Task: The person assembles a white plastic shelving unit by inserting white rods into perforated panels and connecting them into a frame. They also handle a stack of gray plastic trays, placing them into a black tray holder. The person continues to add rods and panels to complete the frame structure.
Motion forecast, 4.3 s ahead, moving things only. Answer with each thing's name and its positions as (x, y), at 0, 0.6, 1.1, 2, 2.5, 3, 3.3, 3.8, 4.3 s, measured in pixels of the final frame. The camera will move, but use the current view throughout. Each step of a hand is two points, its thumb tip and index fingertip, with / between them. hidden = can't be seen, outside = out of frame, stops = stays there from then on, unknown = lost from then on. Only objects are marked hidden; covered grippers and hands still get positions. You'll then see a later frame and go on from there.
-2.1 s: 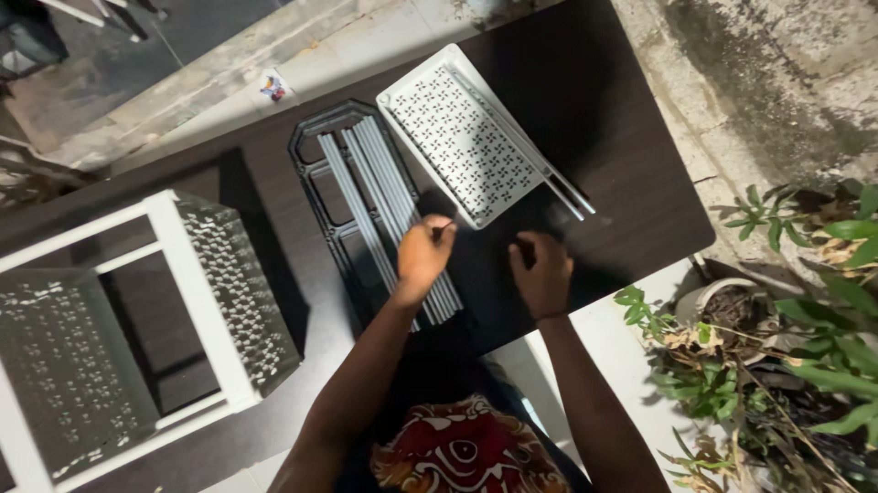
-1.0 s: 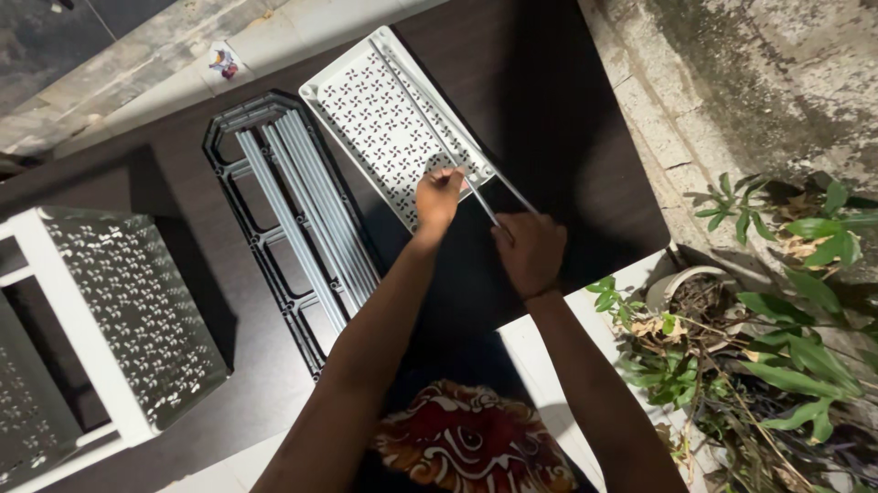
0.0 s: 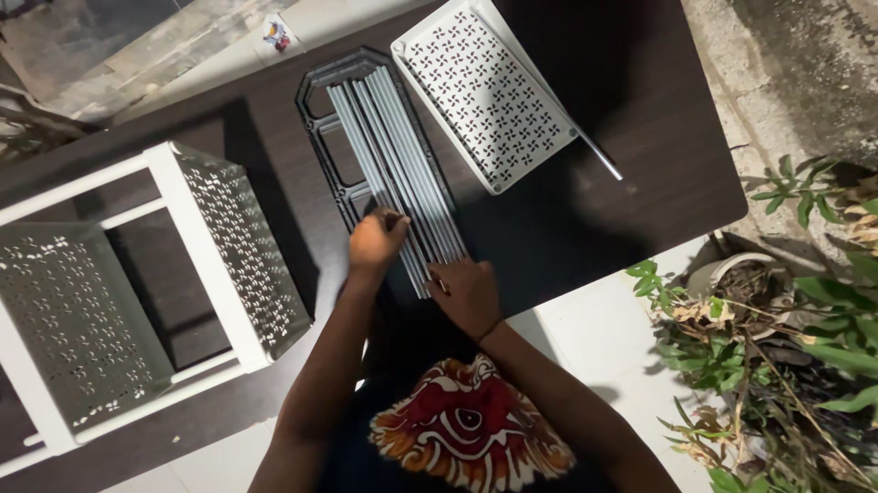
gray metal rod: (550, 99) (550, 99) (550, 99) (550, 93) (536, 95) (495, 123) (418, 177) (365, 191) (377, 195)
left hand: (407, 218)/(399, 218) (416, 221)/(404, 224) (412, 213)/(394, 186) (525, 148)/(521, 146) (546, 115)/(546, 126) (524, 158)/(520, 165) (441, 202)/(432, 210) (387, 220)/(381, 226) (390, 223)/(379, 223)
right hand: (428, 286)/(430, 272) (431, 280)/(430, 264) (432, 280)/(429, 259) (603, 175)/(607, 166) (613, 165)/(617, 161) (555, 227)/(563, 226) (476, 274)/(479, 264) (412, 289)/(421, 282) (410, 281)/(419, 260)

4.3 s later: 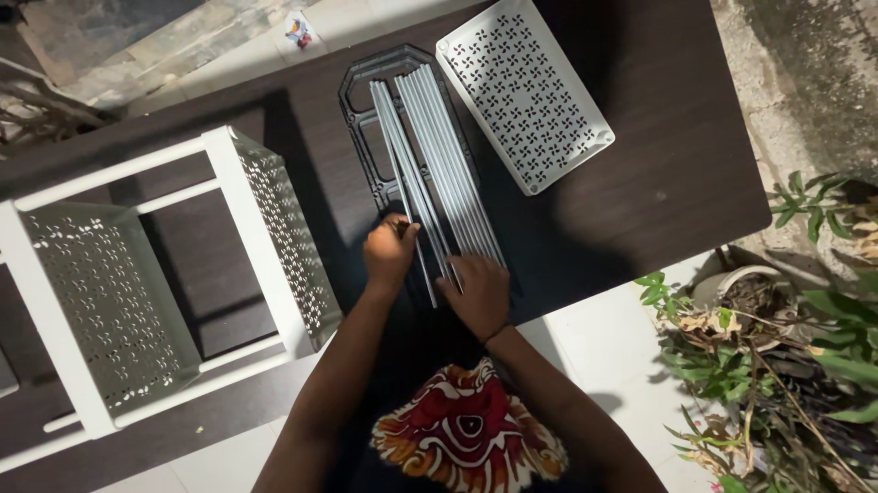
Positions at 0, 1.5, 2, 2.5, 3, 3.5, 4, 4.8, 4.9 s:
black plastic frame holder with gray rods: (423, 178) (424, 193) (420, 197) (423, 195) (423, 196) (422, 193) (425, 187) stops
left hand: (418, 224)/(406, 224) (404, 251)/(383, 235) (402, 255)/(390, 240) (422, 267)/(390, 238) (448, 336)/(421, 272) (449, 343)/(429, 287) (443, 339)/(433, 295) (441, 329)/(436, 298) (440, 328)/(436, 299)
right hand: (440, 281)/(449, 261) (485, 251)/(497, 227) (489, 250)/(497, 227) (492, 254)/(501, 230) (499, 312)/(513, 255) (498, 312)/(510, 258) (496, 306)/(509, 261) (495, 301)/(509, 274) (495, 300)/(510, 276)

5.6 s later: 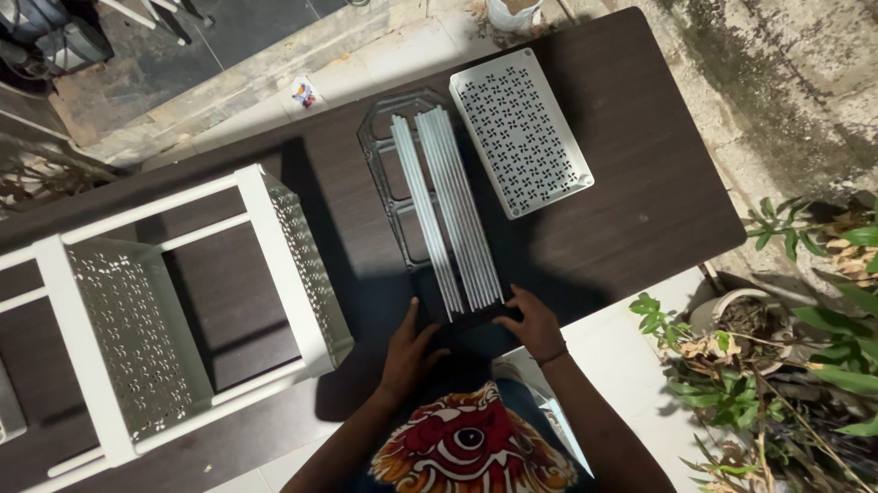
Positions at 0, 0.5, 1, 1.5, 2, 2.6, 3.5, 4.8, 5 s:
white perforated plastic tray: (521, 133) (521, 133) (521, 133) (521, 133) (521, 133) (521, 133) (521, 133) (570, 157) (577, 167)
left hand: (444, 353)/(437, 325) (444, 349)/(438, 327) (444, 349)/(440, 325) (443, 349)/(439, 327) (443, 351)/(439, 324) (440, 350)/(439, 326) (448, 336)/(441, 302) (539, 257)/(548, 245) (542, 280)/(556, 263)
right hand: (497, 321)/(511, 302) (506, 318)/(510, 298) (507, 317)/(512, 304) (502, 317)/(510, 302) (503, 318)/(510, 297) (504, 318)/(513, 307) (508, 304)/(516, 276) (612, 211)/(611, 194) (625, 227)/(621, 207)

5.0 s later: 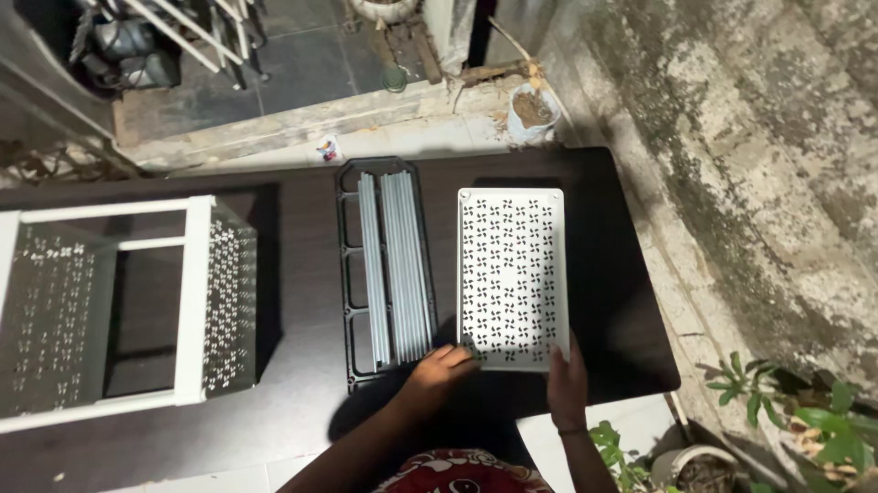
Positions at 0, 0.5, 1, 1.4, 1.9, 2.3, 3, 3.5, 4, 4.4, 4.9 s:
white perforated plastic tray: (512, 278) (391, 288) (107, 313) outside outside outside outside outside outside outside outside
white plastic shelving frame: (62, 315) (62, 315) (62, 315) (88, 296) (99, 284) (114, 289) (66, 306) (91, 296) (111, 293) stops
left hand: (459, 378)/(476, 365) (375, 401)/(347, 340) (99, 479)/(92, 411) outside outside outside outside outside outside outside outside
right hand: (555, 348)/(558, 327) (447, 379)/(457, 346) (262, 419)/(270, 371) (149, 396)/(152, 349) (211, 369)/(231, 356) (227, 372)/(244, 358) outside outside outside outside outside

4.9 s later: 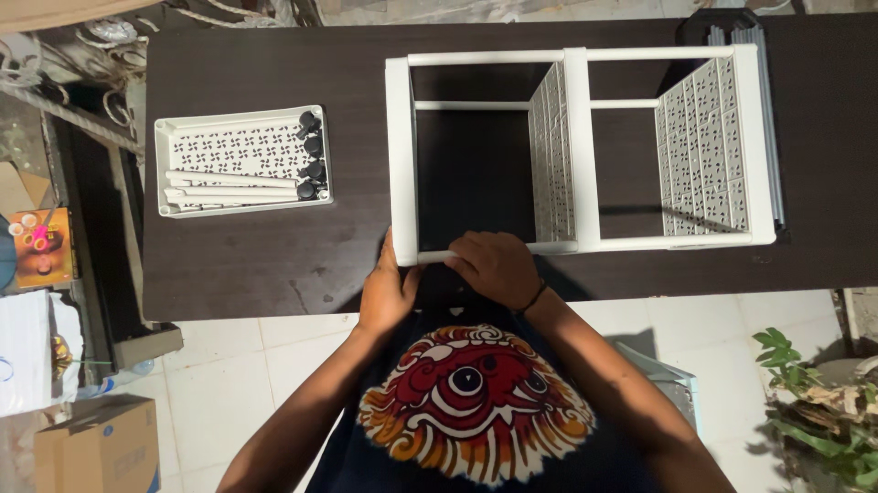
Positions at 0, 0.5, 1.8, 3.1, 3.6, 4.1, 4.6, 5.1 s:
white perforated plastic tray: (402, 162) (402, 161) (408, 162) (381, 156) (381, 157) (377, 167) (365, 206) (354, 239)
white plastic shelving frame: (572, 152) (573, 147) (578, 151) (595, 150) (594, 146) (586, 145) (572, 150) (556, 162)
left hand: (418, 266)/(391, 219) (433, 283)/(394, 219) (424, 264)/(400, 234) (383, 225)/(373, 194) (376, 225)/(373, 195) (380, 234)/(372, 195) (420, 299)/(431, 266) (448, 321)/(450, 286)
right hand: (448, 261)/(456, 255) (445, 260)/(457, 255) (486, 255)/(487, 248) (485, 252)/(491, 239) (494, 253)/(498, 237) (493, 248)/(496, 233) (491, 267)/(509, 250) (479, 285)/(514, 265)

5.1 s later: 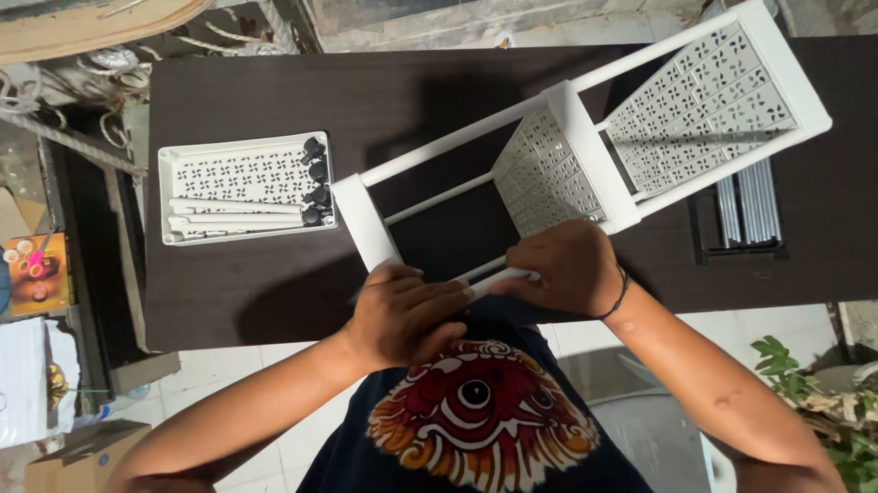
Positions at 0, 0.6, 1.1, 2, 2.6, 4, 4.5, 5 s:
white perforated plastic tray: (375, 246) (379, 239) (364, 218) (357, 167) (349, 185) (371, 171) (375, 179) (367, 226)
white plastic shelving frame: (569, 171) (572, 169) (572, 183) (585, 162) (542, 170) (532, 168) (534, 174) (567, 202)
left hand: (463, 325)/(465, 292) (438, 315)/(397, 261) (408, 287)/(398, 280) (394, 259)/(350, 222) (382, 217)/(350, 187) (362, 200)/(369, 199) (360, 254)/(365, 235) (413, 346)/(386, 280)
right hand: (492, 292)/(526, 273) (493, 291)/(523, 267) (469, 287)/(494, 267) (464, 308)/(461, 268) (466, 297)/(476, 290) (466, 267)/(479, 265) (469, 274)/(473, 260) (494, 239)/(494, 220)

